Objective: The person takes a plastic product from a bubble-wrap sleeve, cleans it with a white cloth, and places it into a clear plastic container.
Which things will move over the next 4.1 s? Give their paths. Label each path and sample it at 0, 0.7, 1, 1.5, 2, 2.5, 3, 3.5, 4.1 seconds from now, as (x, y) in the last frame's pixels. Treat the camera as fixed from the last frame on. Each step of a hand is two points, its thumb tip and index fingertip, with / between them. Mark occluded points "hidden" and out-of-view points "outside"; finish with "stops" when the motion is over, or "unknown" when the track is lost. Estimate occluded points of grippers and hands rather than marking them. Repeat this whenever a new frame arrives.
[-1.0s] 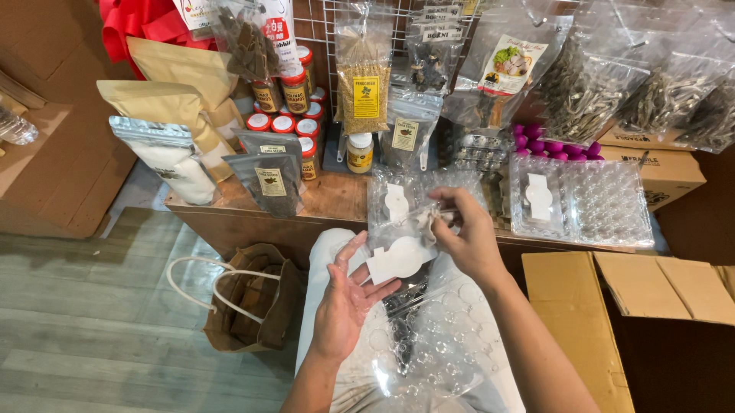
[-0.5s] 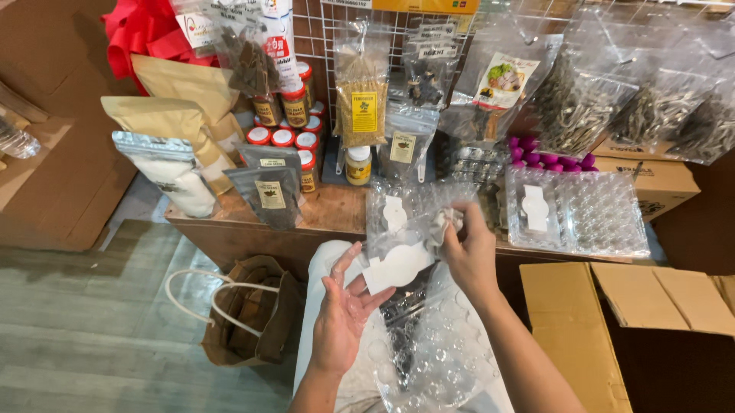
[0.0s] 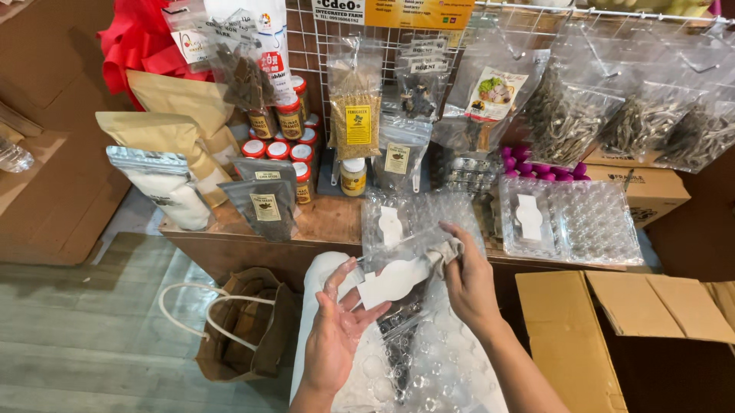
clear plastic egg tray with white label: (416, 313) (416, 315) (415, 318) (407, 320) (403, 316) (406, 319) (415, 302) (417, 294) (410, 290)
crumpled white cloth: (443, 255) (445, 281) (447, 288) (434, 293) (438, 280) (442, 283) (447, 272) (412, 277) (408, 280)
left hand: (317, 298)/(354, 269) (317, 303)/(354, 270) (320, 307)/(357, 273) (306, 305)/(345, 273) (303, 296)/(340, 264) (303, 285)/(342, 254) (342, 291)/(362, 256) (373, 299)/(376, 275) (370, 303)/(372, 280)
right hand: (453, 263)/(443, 233) (451, 297)/(440, 280) (439, 301)/(447, 292) (437, 308)/(438, 295) (445, 288)/(457, 300) (444, 297)/(452, 301) (452, 289)/(453, 289) (417, 293)/(465, 238) (414, 295)/(443, 244)

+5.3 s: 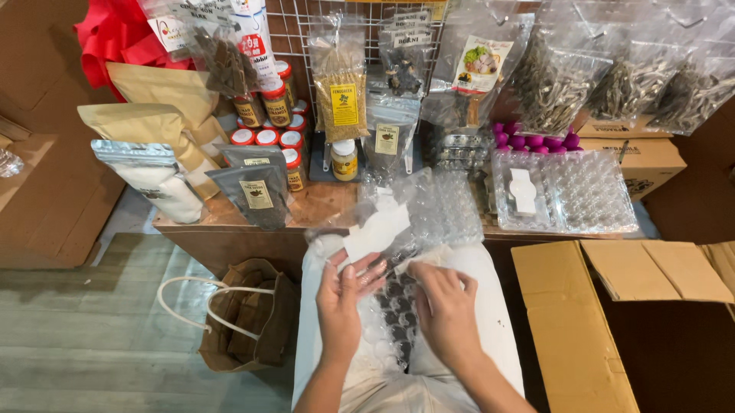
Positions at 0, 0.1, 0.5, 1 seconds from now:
crumpled white cloth: (425, 262) (426, 261) (402, 280) (413, 276)
right hand: (418, 293)/(410, 276) (426, 293)/(413, 274) (405, 308)/(395, 292) (408, 316)/(397, 293)

